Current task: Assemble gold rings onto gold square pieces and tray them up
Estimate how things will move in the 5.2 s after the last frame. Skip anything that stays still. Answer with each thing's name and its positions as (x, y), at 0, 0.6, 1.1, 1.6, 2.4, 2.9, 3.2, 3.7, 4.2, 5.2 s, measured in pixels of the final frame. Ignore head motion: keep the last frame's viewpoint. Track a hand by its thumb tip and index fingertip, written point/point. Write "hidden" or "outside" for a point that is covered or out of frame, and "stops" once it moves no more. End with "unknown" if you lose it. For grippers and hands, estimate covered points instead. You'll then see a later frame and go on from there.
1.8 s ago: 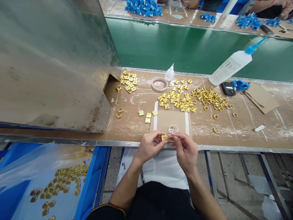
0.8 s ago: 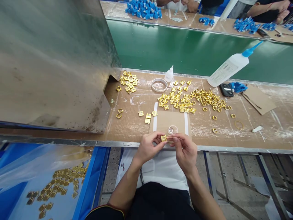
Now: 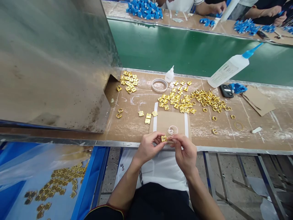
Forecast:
thin glue applicator stick: (169, 139) (169, 139) (169, 139) (171, 139) (183, 128) (175, 129) (177, 129) (174, 138) (171, 138) (170, 139)
right hand: (175, 139)/(168, 139) (174, 139)/(168, 139) (174, 138)/(168, 139) (175, 138)/(168, 140) (189, 129)/(184, 130) (179, 129)/(173, 130) (183, 129)/(178, 129) (180, 137)/(176, 136) (176, 137)/(171, 137) (174, 137)/(169, 138)

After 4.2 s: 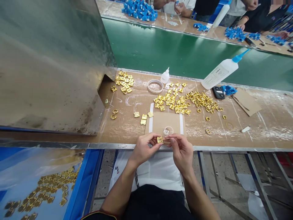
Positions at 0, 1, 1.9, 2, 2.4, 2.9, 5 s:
gold square piece: (160, 139) (160, 140) (159, 139) (159, 139) (159, 140) (156, 155) (97, 193)
thin glue applicator stick: (167, 139) (166, 140) (166, 138) (169, 138) (170, 134) (170, 134) hidden
left hand: (162, 142)/(162, 138) (162, 142)/(162, 139) (160, 142)/(162, 137) (160, 142)/(162, 137) (161, 143)/(162, 138) (161, 160)/(161, 153) (87, 212)/(97, 172)
right hand: (171, 138)/(166, 138) (169, 138)/(165, 139) (172, 138)/(167, 138) (176, 137)/(171, 136) (177, 134)/(181, 124) (157, 150)/(158, 160) unknown

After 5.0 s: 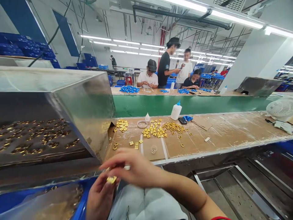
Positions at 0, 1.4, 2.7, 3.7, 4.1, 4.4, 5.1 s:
gold square piece: (111, 180) (143, 145) stops
gold ring: hidden (151, 139) (147, 142) (146, 143) stops
left hand: (109, 179)/(109, 173) (143, 147)/(143, 143) (147, 146)/(145, 143) (148, 145)/(147, 144) (148, 146)/(146, 144) (147, 146)/(146, 144) (143, 145)/(146, 144)
right hand: (102, 179)/(96, 179) (149, 138)/(150, 138) (147, 142)/(146, 142) (147, 143)/(145, 144) (146, 144)/(145, 146) (147, 144)/(144, 144) (151, 142)/(149, 139)

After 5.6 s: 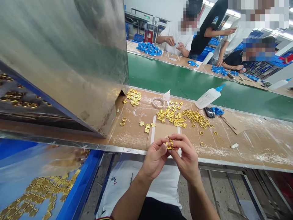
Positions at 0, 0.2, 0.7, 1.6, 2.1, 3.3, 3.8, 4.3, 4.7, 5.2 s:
gold square piece: (170, 148) (171, 151) (172, 151) (185, 162) (188, 163) (175, 160) (169, 161) (172, 166) (172, 166) (174, 164)
gold ring: (171, 144) (171, 146) (172, 147) (180, 158) (183, 158) (170, 157) (168, 155) (171, 160) (172, 160) (174, 158)
left hand: (167, 144)/(171, 143) (169, 148)/(171, 146) (170, 148)/(171, 149) (184, 169)/(179, 150) (183, 169)/(181, 151) (171, 161)/(173, 153) (171, 172)/(172, 148) (174, 178)/(177, 155) (175, 177)/(176, 153) (177, 172)/(177, 152)
right hand: (169, 147)/(167, 146) (172, 147)/(167, 150) (170, 150)/(172, 148) (182, 163)/(176, 162) (183, 162)/(175, 163) (174, 157)/(169, 161) (173, 157)/(167, 159) (176, 158)/(170, 161) (175, 157)/(170, 162) (177, 157)/(172, 162)

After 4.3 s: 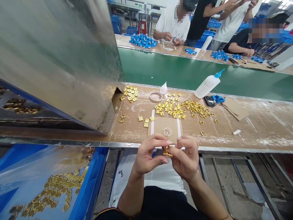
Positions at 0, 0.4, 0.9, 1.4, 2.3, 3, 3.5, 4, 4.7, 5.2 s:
gold square piece: (168, 155) (169, 155) (171, 153) (172, 152) (174, 153) (187, 158) (171, 156) (153, 127) (153, 104) (153, 104)
gold ring: (167, 150) (168, 149) (170, 147) (171, 147) (173, 148) (182, 153) (172, 151) (152, 125) (153, 103) (153, 103)
left hand: (170, 166)/(172, 144) (171, 165)/(172, 143) (173, 160)/(174, 142) (174, 158)/(174, 140) (176, 157)/(176, 140) (178, 168)/(176, 141) (174, 162)/(172, 136) (154, 127)/(152, 112) (146, 108)/(147, 104) (142, 120)/(144, 121)
right hand: (172, 147)/(166, 151) (172, 147)/(167, 151) (174, 147)/(169, 151) (175, 147)/(170, 151) (176, 150)/(172, 151) (182, 154)/(178, 157) (174, 153)/(171, 155) (186, 126)/(184, 129) (186, 125)/(181, 128) (183, 126)/(179, 129)

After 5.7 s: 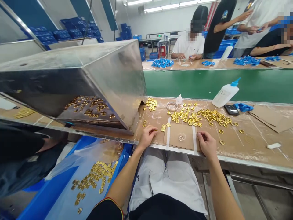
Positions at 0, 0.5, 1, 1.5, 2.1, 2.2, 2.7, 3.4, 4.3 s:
thin glue applicator stick: (182, 139) (182, 139) (182, 137) (184, 136) (186, 135) (187, 134) (185, 137) (179, 141) (178, 141)
gold square piece: hidden (165, 135) (174, 139) (175, 143) stops
left hand: (156, 131)/(158, 130) (166, 137)/(167, 133) (175, 140)/(178, 140) (175, 143)/(177, 138) stops
right hand: (196, 131)/(196, 134) (198, 132)/(196, 135) (183, 138)/(182, 138) (185, 134)/(182, 136) (189, 132)/(188, 134) (191, 131)/(189, 134) (190, 135)/(190, 138) (182, 141)/(181, 141) (181, 141)/(180, 141)

